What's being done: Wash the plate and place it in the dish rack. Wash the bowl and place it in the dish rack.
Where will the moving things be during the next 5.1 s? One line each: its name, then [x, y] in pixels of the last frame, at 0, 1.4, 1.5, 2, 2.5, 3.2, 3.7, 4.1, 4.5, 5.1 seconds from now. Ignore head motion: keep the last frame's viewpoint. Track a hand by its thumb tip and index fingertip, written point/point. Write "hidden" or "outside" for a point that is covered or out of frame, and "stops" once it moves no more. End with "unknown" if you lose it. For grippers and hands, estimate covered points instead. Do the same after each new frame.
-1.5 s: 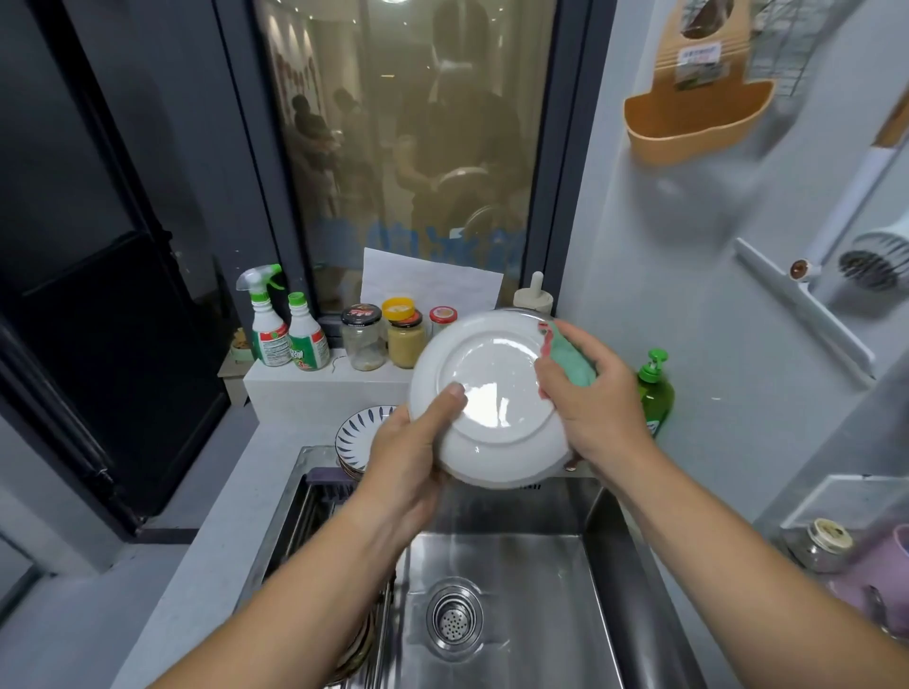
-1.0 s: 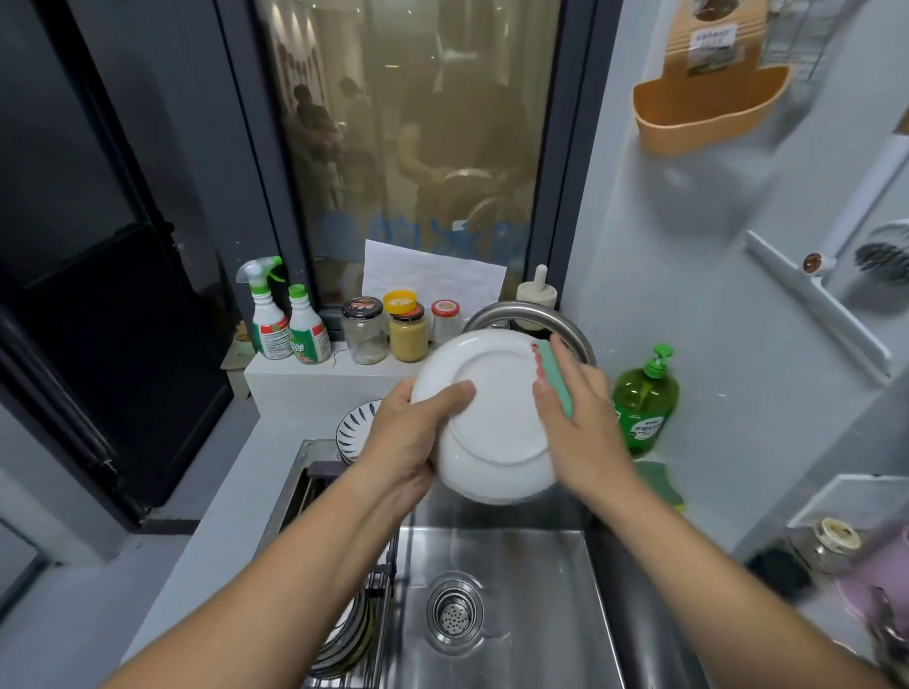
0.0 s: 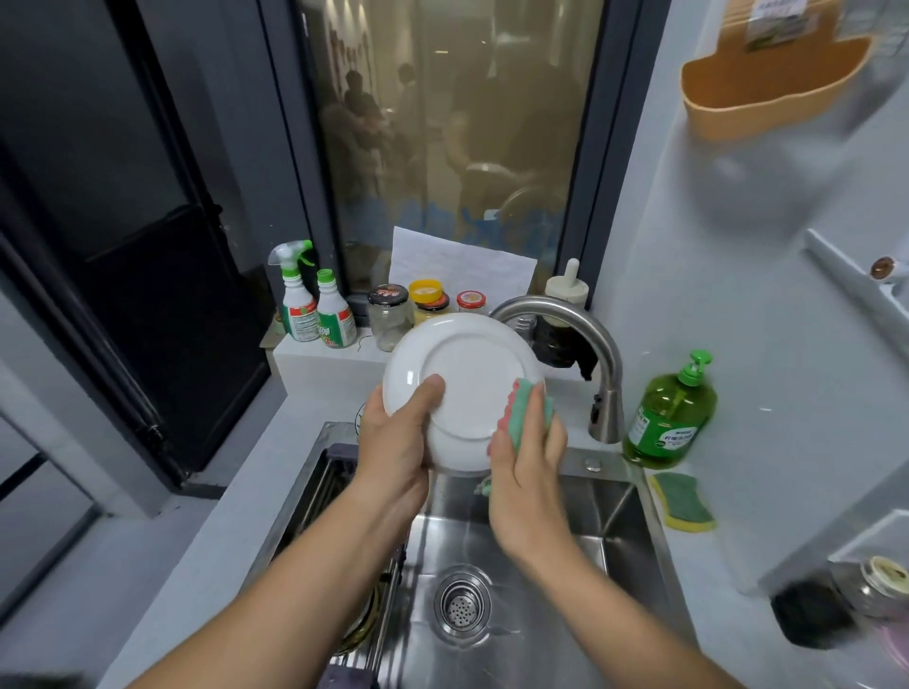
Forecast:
white plate with blue rim strokes: [463, 391] [394, 414] [396, 416] [402, 421] [395, 414] stops
green and pink dishcloth: [523, 412] [432, 448] [430, 447] [439, 451] [443, 396] [451, 464] [390, 552] [367, 558] [351, 568] [364, 548]
brown and white Snoopy bowl: [339, 588] [339, 588] [339, 588] [339, 588] [339, 588] [339, 588] [339, 588] [336, 580] [344, 581] [351, 539]
left hand: [443, 383]/[426, 370] [361, 376]/[367, 393] [366, 382]/[369, 396] [372, 396]/[371, 406] [365, 386]/[366, 408] [359, 427]/[353, 435] [279, 531]/[293, 549] [308, 642]/[294, 562] [308, 646]/[306, 553] [315, 590]/[303, 501]
right hand: [500, 424]/[536, 376] [431, 401]/[424, 411] [438, 403]/[424, 415] [442, 405]/[441, 412] [445, 388]/[453, 390] [459, 430]/[447, 437] [385, 516]/[381, 509] [357, 540]/[364, 520] [351, 546]/[354, 534] [354, 534]/[366, 514]

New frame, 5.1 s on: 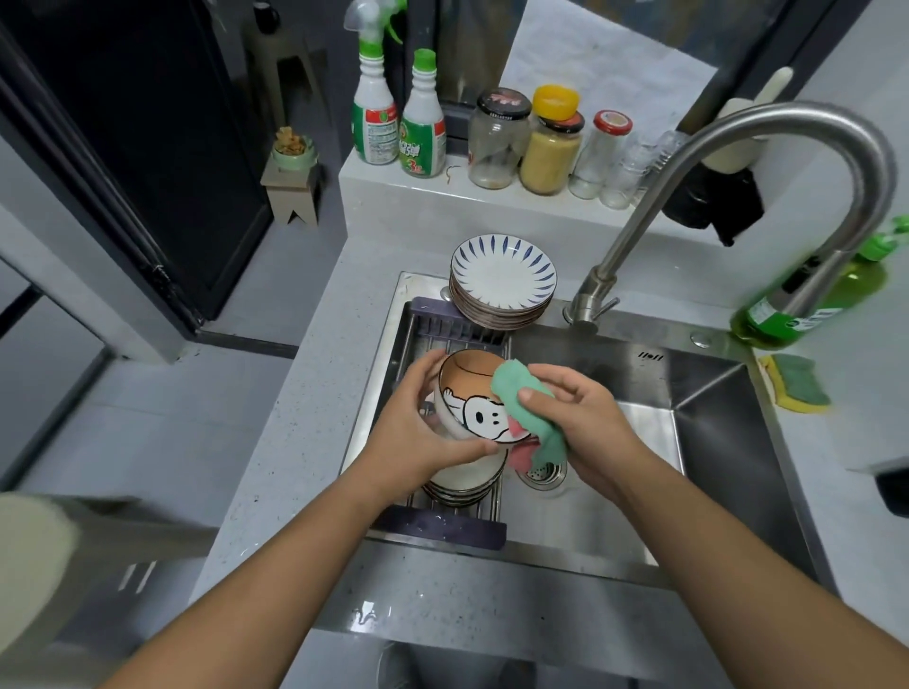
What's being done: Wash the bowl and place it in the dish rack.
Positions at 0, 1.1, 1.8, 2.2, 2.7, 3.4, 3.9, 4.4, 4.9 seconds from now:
green and pink dishcloth: [528, 412] [855, 323] [807, 281] [844, 284] [819, 294] [796, 329] [887, 320] [791, 319] [855, 340]
brown and white Snoopy bowl: [477, 399] [699, 307] [694, 277] [693, 253] [686, 300] [696, 315] [699, 293] [687, 312] [702, 299]
left hand: [490, 454]/[450, 356] [810, 346]/[779, 255] [839, 266]/[763, 238] [851, 221]/[757, 241] [791, 222]/[759, 290] [768, 205]/[822, 327] [779, 232]/[797, 279] [750, 214]/[781, 336] [863, 260]/[777, 311]
right hand: [520, 397]/[523, 376] [870, 288]/[859, 277] [848, 286]/[752, 275] [826, 329]/[759, 278] [855, 351]/[759, 327] [819, 374]/[775, 332] [869, 292]/[838, 340] [817, 372]/[769, 348] [821, 330]/[847, 369]

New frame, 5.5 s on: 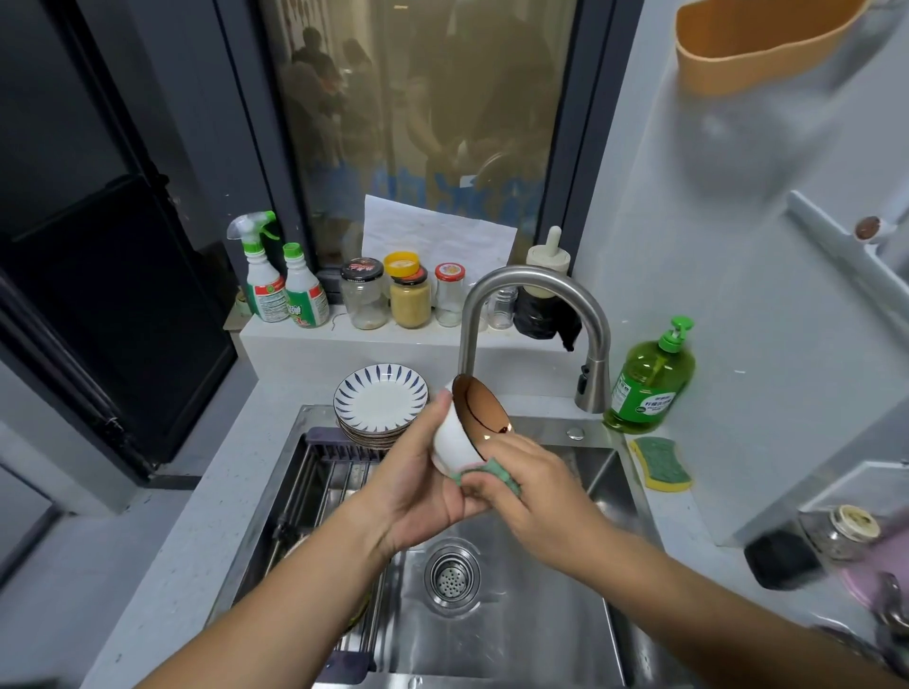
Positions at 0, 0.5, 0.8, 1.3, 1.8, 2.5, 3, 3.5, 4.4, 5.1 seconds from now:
green and pink dishcloth: [494, 473] [487, 487] [503, 452] [526, 452] [556, 458] [561, 471] [562, 469] [567, 459] [490, 453] [505, 423]
brown and white Snoopy bowl: [470, 426] [466, 437] [476, 430] [481, 443] [465, 472] [463, 497] [460, 499] [462, 502] [488, 485] [489, 449]
left hand: [464, 390]/[510, 426] [441, 379]/[510, 446] [447, 390]/[518, 445] [468, 429]/[506, 428] [449, 468]/[463, 452] [452, 493]/[462, 483] [451, 494]/[463, 488] [452, 494]/[465, 489] [490, 484]/[495, 463] [504, 451]/[506, 428]
right hand: [464, 467]/[472, 472] [467, 485]/[485, 473] [482, 450]/[494, 458] [514, 400]/[497, 416] [549, 435]/[543, 428] [543, 457]/[541, 439] [546, 439]/[547, 466] [549, 441]/[552, 474] [507, 425]/[483, 411] [514, 416]/[492, 390]

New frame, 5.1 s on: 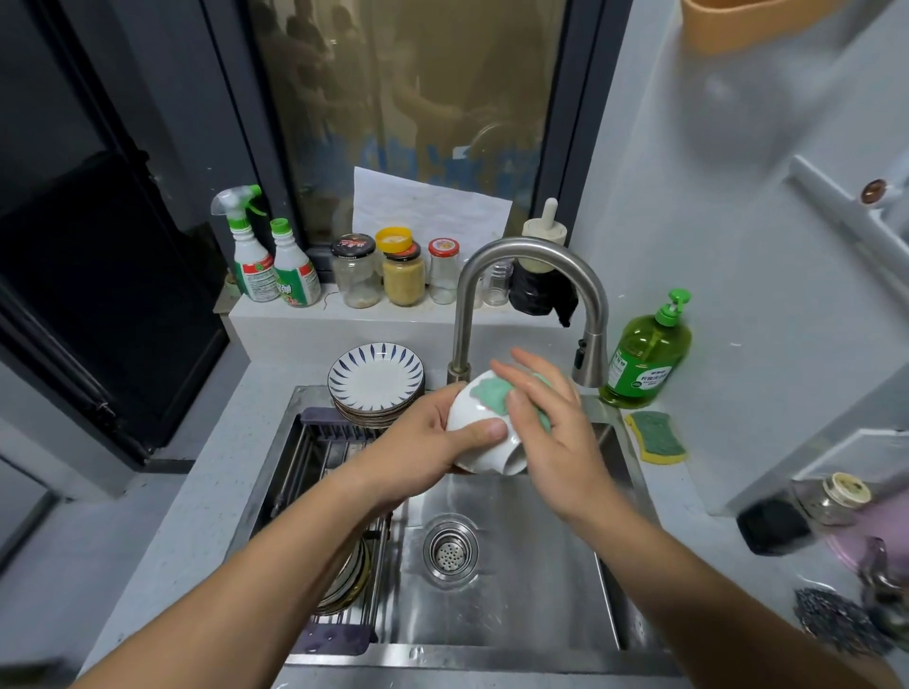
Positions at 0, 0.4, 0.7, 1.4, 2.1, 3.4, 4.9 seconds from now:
green and pink dishcloth: [503, 396] [556, 407] [547, 367] [493, 376] [515, 370] [435, 411] [301, 383]
brown and white Snoopy bowl: [487, 423] [498, 384] [496, 396] [488, 421] [496, 417] [395, 418] [295, 378]
left hand: [503, 425]/[504, 402] [494, 390]/[492, 365] [492, 410]/[488, 388] [491, 408]/[495, 390] [492, 409]/[498, 402] [364, 391]/[368, 391] [271, 375]/[286, 370]
right hand: [512, 389]/[490, 364] [556, 344]/[521, 332] [512, 373]/[523, 334] [504, 387]/[483, 352] [501, 379]/[491, 358] [416, 378]/[408, 371] [311, 386]/[299, 372]

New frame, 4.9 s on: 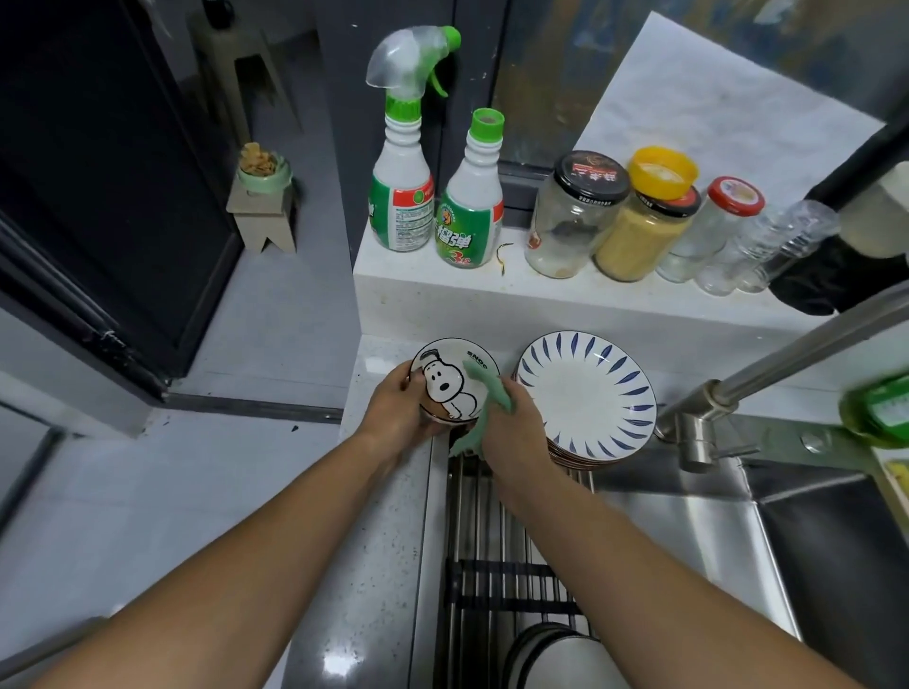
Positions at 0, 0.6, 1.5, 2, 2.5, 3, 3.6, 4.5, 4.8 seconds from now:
green and pink dishcloth: [483, 402] [492, 405] outside outside outside outside outside outside outside
white ribbed bowl with dark rim: [571, 668] [571, 668] outside outside [642, 674] [868, 615] outside outside outside
left hand: [420, 376]/[437, 366] [435, 372]/[444, 373] [536, 662]/[551, 687] outside [602, 669]/[604, 633] outside/[887, 553] outside outside outside
right hand: [499, 409]/[477, 382] [502, 410]/[487, 377] [705, 665]/[677, 654] outside/[665, 669] [802, 663]/[774, 653] outside outside outside outside

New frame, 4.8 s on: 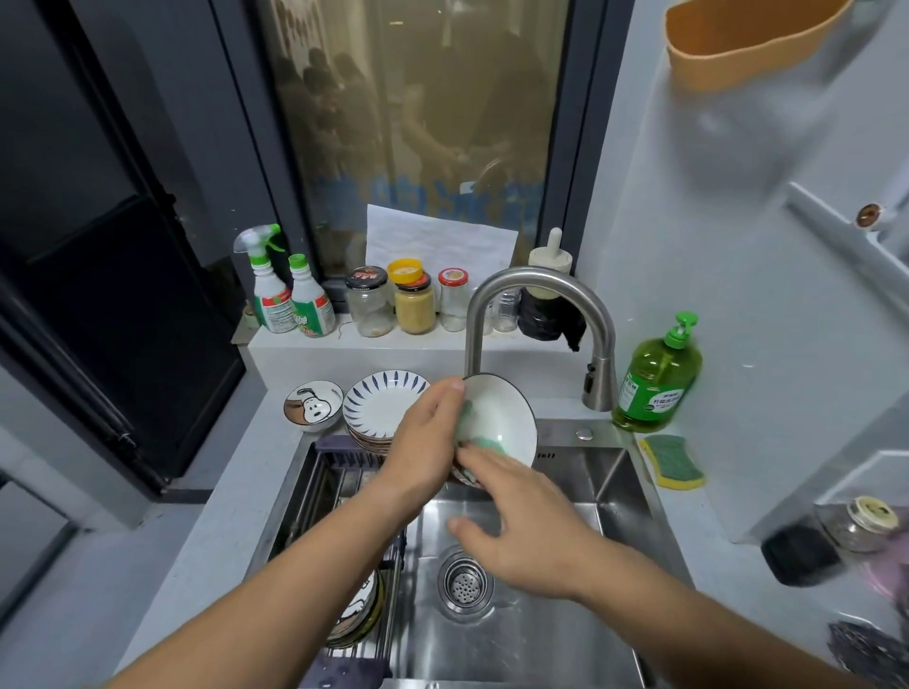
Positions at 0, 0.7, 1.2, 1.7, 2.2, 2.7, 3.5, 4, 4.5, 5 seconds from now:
green and pink dishcloth: [480, 440] [474, 451] [496, 441] [504, 466] [467, 450] [493, 454] [492, 479] [478, 438] [527, 401] [545, 379]
white ribbed bowl with dark rim: [491, 425] [475, 428] [450, 418] [457, 427] [462, 430] [467, 417] [451, 435] [444, 424] [453, 427] [460, 421]
left hand: [456, 380]/[482, 397] [445, 379]/[461, 409] [479, 417]/[449, 378] [432, 363]/[499, 442] [426, 365]/[499, 434] [457, 389]/[489, 411] [443, 395]/[488, 427] [406, 365]/[500, 425] [426, 396]/[474, 395] [444, 429]/[468, 409]
right hand: [449, 510]/[442, 446] [484, 508]/[461, 464] [454, 468]/[465, 463] [462, 479]/[476, 481] [458, 492]/[450, 465] [457, 450]/[471, 474] [445, 478]/[475, 492] [450, 472]/[449, 453] [484, 453]/[487, 411] [547, 378]/[544, 354]

